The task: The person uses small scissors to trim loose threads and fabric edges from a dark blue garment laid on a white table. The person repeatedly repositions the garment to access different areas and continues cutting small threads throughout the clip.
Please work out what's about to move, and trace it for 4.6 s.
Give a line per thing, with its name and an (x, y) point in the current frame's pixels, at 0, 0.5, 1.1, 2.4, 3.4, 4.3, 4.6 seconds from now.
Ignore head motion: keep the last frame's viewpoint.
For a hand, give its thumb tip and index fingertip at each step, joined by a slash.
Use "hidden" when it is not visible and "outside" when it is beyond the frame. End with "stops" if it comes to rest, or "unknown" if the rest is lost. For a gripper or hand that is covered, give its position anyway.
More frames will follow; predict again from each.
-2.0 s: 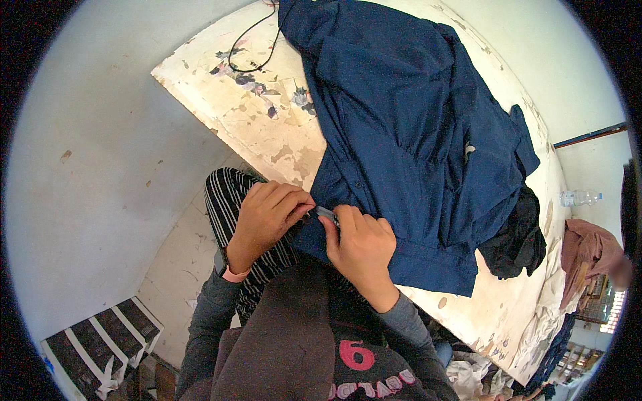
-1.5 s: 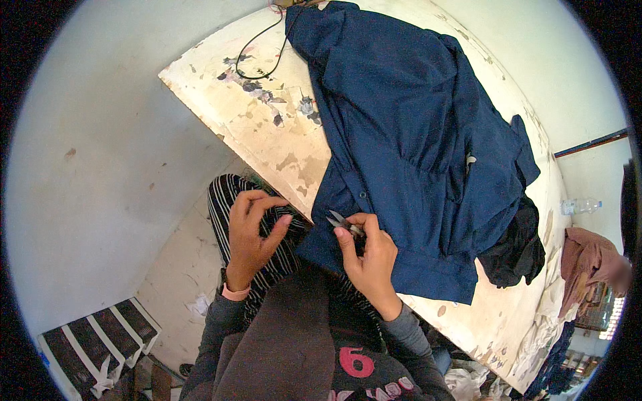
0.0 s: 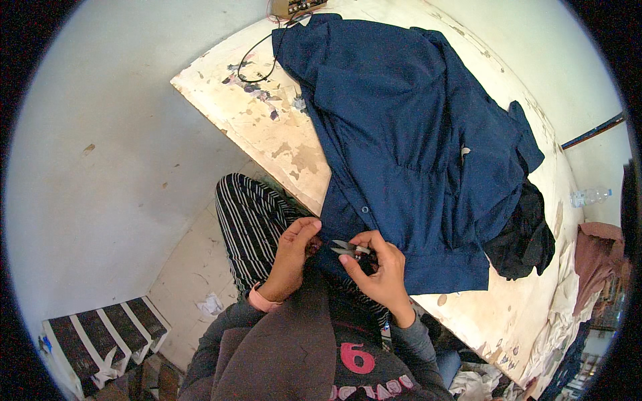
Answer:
small thread snips: (353, 251) (352, 251) (344, 235) (357, 233) (368, 232) (370, 239) (370, 241)
left hand: (316, 221)/(321, 221) (304, 229)/(314, 227) (323, 235)/(320, 219) (316, 241)/(314, 240) (335, 239)/(337, 231) (338, 244)/(320, 221) (326, 259)/(312, 234)
right hand: (340, 256)/(354, 243) (337, 256)/(351, 242) (337, 239)/(347, 231) (352, 238)/(360, 226) (348, 227)/(351, 217) (353, 236)/(365, 234) (354, 244)/(368, 236)

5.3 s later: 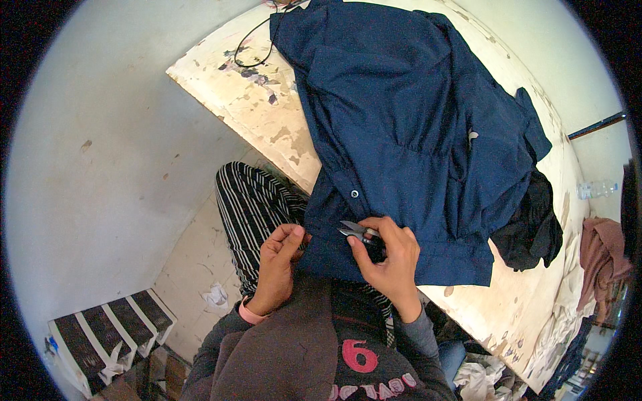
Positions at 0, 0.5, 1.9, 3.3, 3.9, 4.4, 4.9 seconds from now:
small thread snips: (361, 232) (326, 232) (413, 214) (422, 217) (444, 222) (425, 219) (430, 225)
dark blue garment: (407, 140) (407, 137) (414, 130) (425, 127) stops
left hand: (296, 228)/(305, 231) (294, 226)/(302, 227) (316, 216)/(302, 163) (379, 184)/(382, 168) (377, 203)/(381, 180) (380, 210)/(380, 204) (380, 201)/(385, 204)
right hand: (349, 238)/(361, 227) (328, 243)/(338, 228) (387, 206)/(394, 222) (410, 215)/(415, 209) (420, 212)/(431, 194) (391, 206)/(398, 197) (412, 231)/(427, 214)

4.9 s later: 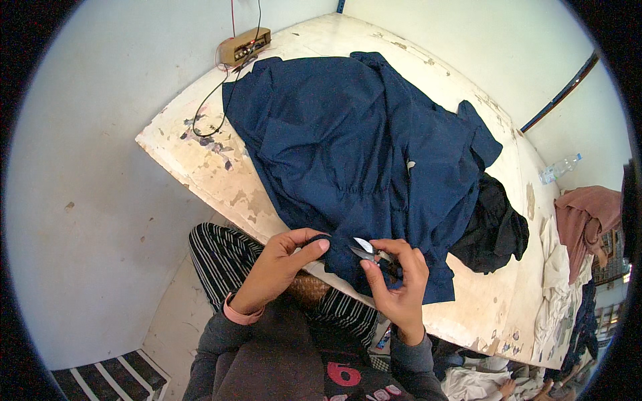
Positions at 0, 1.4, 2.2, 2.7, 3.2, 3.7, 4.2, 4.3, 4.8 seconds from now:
small thread snips: (374, 256) (358, 243) (373, 271) (358, 245) (351, 257) (351, 257) (356, 255) (363, 249) (375, 296)
left hand: (326, 244)/(333, 246) (236, 221)/(232, 201) (303, 249)/(292, 239) (318, 254)/(314, 245) (317, 248)/(318, 247) (316, 252)/(317, 250) (315, 254)/(315, 251) (314, 255)/(313, 251) (303, 248)/(299, 246)
right hand: (359, 264)/(369, 247) (350, 247)/(359, 237) (342, 280)/(365, 250) (330, 254)/(338, 233) (336, 260)/(345, 244) (335, 258)/(340, 246) (335, 254)/(347, 235) (338, 251)/(355, 224) (353, 290)/(353, 278)

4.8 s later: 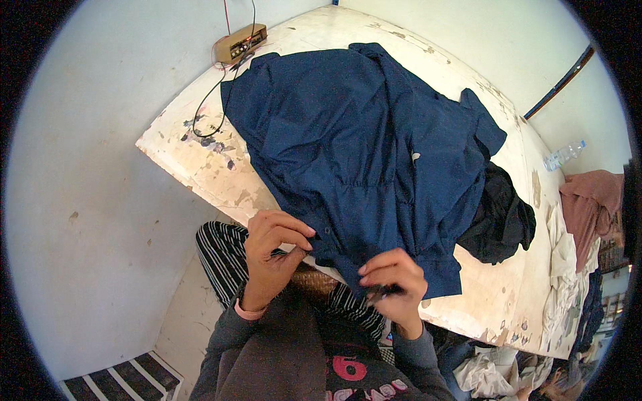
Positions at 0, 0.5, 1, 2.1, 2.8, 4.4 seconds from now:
small thread snips: (383, 292) (355, 318) (366, 283) (369, 281) (373, 279) (337, 267)
left hand: (310, 245)/(305, 244) (309, 251)/(313, 250) (309, 257)/(324, 258) (263, 277)/(271, 272) (300, 253)/(289, 252) (321, 239)/(312, 232)
right hand: (362, 286)/(361, 275) (352, 310)/(341, 302) (346, 298)/(355, 277) (347, 294)/(363, 277) (356, 288)/(368, 270) (340, 273)/(341, 263)

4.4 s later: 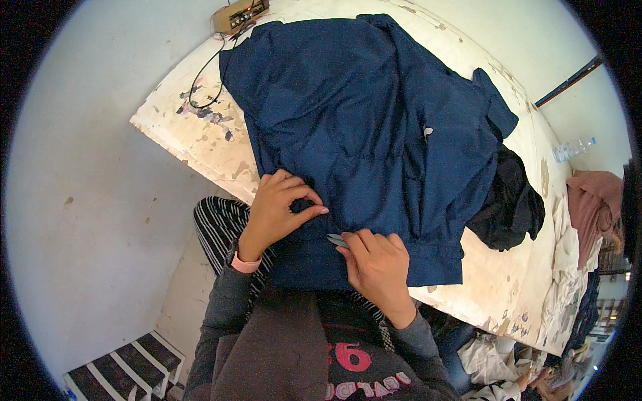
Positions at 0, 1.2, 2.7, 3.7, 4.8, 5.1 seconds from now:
small thread snips: (341, 242) (413, 249) (481, 280) (406, 271) (398, 259) (388, 279)
dark blue garment: (365, 146) (348, 130) (357, 135) (362, 137) stops
left hand: (325, 212)/(315, 204) (209, 151)/(205, 135) (295, 275)/(298, 271) (383, 246)/(387, 240) (384, 242)/(390, 237) (385, 232)/(393, 216)
right hand: (344, 248)/(346, 238) (394, 250)/(411, 235) (488, 267)/(476, 263) (397, 270)/(409, 267) (401, 266)/(403, 251) (390, 276)/(388, 256)

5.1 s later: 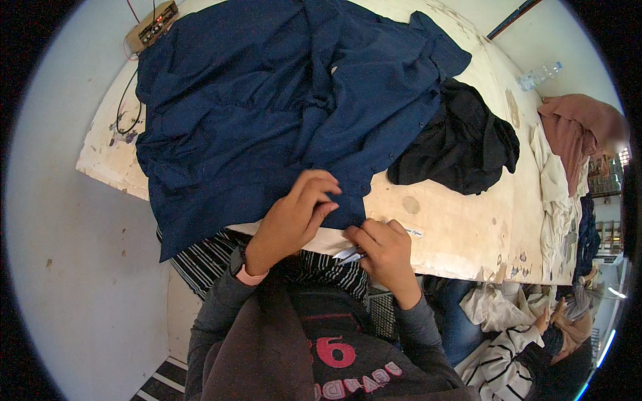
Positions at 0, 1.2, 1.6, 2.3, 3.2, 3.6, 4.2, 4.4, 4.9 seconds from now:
small thread snips: (352, 256) (367, 209) (364, 219) (368, 262) (409, 140) (417, 144) (416, 143) (416, 145) (418, 139)
dark blue garment: (287, 113) (289, 107) (288, 107) (283, 112) (297, 101) (289, 104) (294, 104) (290, 102) (275, 99)
left hand: (333, 207)/(336, 188) (341, 177)/(332, 174) (329, 178)/(324, 179) (318, 290)/(325, 277) (207, 143)/(200, 136) (133, 154)/(170, 131) (227, 167)/(220, 157) (227, 170)/(226, 169) (222, 174)/(222, 169)
right hand: (355, 252)/(345, 232) (359, 208)/(374, 208) (353, 220)/(368, 213) (368, 253)/(364, 236) (404, 139)/(405, 127) (410, 142)/(409, 131) (410, 146)/(409, 133) (410, 146)/(410, 134) (398, 136)/(413, 124)

